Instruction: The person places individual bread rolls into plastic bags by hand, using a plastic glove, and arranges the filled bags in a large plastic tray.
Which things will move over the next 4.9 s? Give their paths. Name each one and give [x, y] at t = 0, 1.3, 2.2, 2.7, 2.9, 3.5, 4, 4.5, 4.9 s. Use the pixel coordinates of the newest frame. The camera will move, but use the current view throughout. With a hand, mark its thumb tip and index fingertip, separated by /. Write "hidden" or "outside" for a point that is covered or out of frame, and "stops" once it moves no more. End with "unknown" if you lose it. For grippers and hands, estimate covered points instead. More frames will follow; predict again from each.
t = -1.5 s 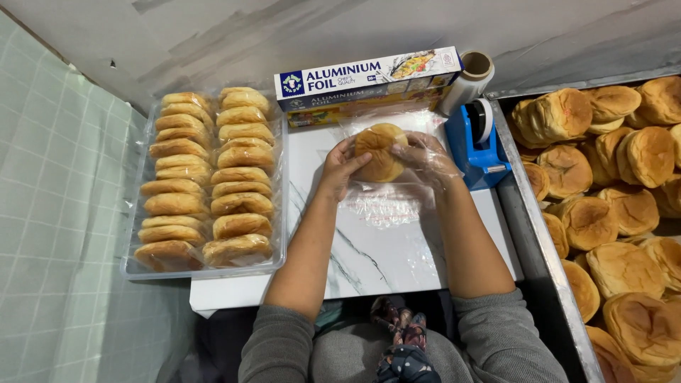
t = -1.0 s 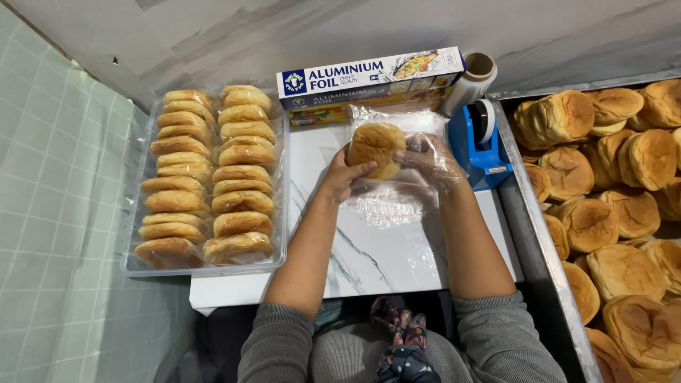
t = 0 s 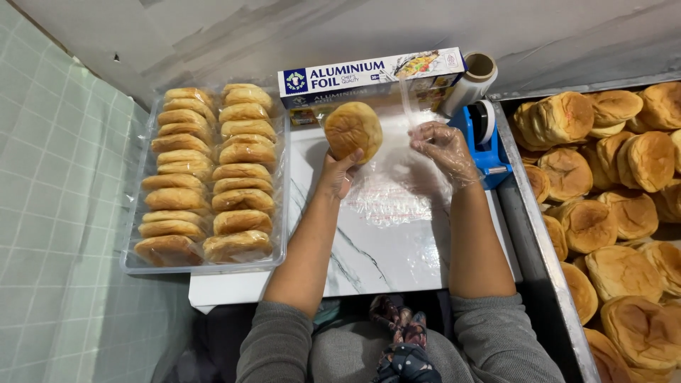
round golden bread roll: [353, 132] [390, 162] [379, 160] [384, 156] [384, 154] [385, 157] [378, 139] [382, 148] [382, 154]
clear plastic bag: [398, 128] [390, 160] [383, 157] [384, 154] [384, 153] [385, 154] [379, 137] [383, 146] [383, 150]
left hand: [366, 148]/[350, 135] [376, 158]/[370, 130] [353, 133]/[364, 134] [356, 137]/[358, 137] [357, 136]/[361, 137] [351, 133]/[356, 140] [346, 132]/[353, 144] [358, 155]/[354, 164] [356, 159]/[351, 161]
right hand: [405, 148]/[413, 141] [399, 144]/[403, 134] [417, 131]/[415, 129] [424, 124]/[424, 134] [424, 124]/[426, 135] [424, 125]/[432, 137] [415, 125]/[425, 140] [415, 143]/[426, 157] [416, 152]/[427, 152]

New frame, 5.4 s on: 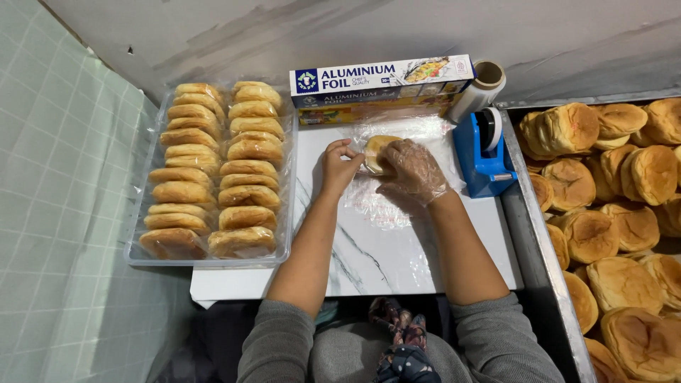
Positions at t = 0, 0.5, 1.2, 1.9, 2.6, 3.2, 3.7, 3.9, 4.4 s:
round golden bread roll: [384, 154] [405, 134] [372, 152] [367, 138] [359, 133] [355, 132] [370, 135] [397, 150] [291, 217]
clear plastic bag: [385, 151] [404, 131] [372, 147] [365, 135] [359, 130] [356, 129] [369, 131] [396, 146] [296, 218]
left hand: [361, 159]/[358, 160] [371, 146]/[355, 128] [373, 150]/[369, 144] [366, 147]/[361, 134] [359, 144]/[351, 128] [356, 143]/[348, 129] [371, 147]/[364, 133] [401, 164]/[387, 135] [287, 235]/[305, 208]
right hand: [382, 187]/[383, 156] [407, 146]/[413, 135] [383, 167]/[383, 155] [393, 158]/[397, 139] [385, 164]/[387, 155] [380, 178]/[380, 178] [411, 149]/[418, 147] [419, 147]/[425, 153] [412, 147]/[420, 150]

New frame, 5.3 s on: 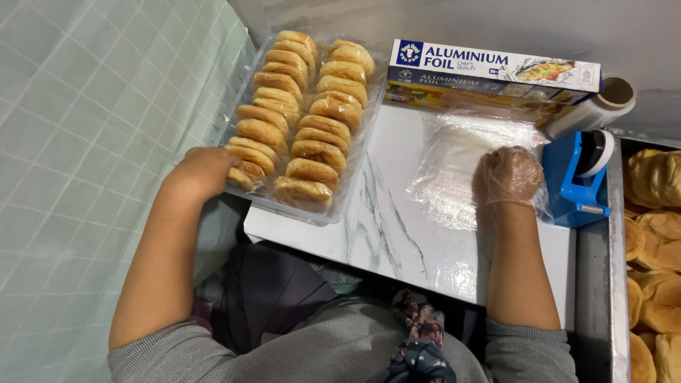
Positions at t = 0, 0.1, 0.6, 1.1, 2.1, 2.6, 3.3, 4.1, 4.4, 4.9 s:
round golden bread roll: [234, 177] [234, 175] [234, 176] [235, 183] [227, 172] [303, 200] stops
clear plastic bag: [236, 179] [236, 177] [236, 178] [237, 184] [233, 175] [305, 201] stops
left hand: [212, 181]/[239, 174] [212, 180]/[237, 170] [215, 182]/[233, 172] [214, 188]/[237, 177] [209, 186]/[224, 173] [290, 205]/[307, 197] [287, 211]/[310, 201] [289, 208]/[311, 201] [295, 214]/[310, 199] [318, 244]/[329, 164]

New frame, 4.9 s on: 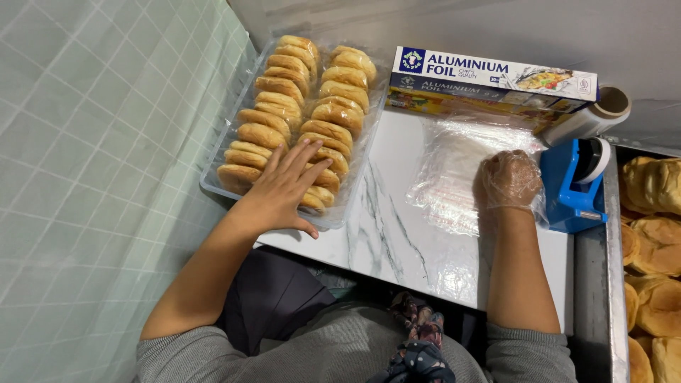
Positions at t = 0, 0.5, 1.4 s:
left hand: [317, 243]/[329, 164] [320, 244]/[334, 168] [479, 206]/[502, 163]
right hand: [490, 163]/[498, 163] [489, 163]/[496, 164] [476, 194]/[479, 161]

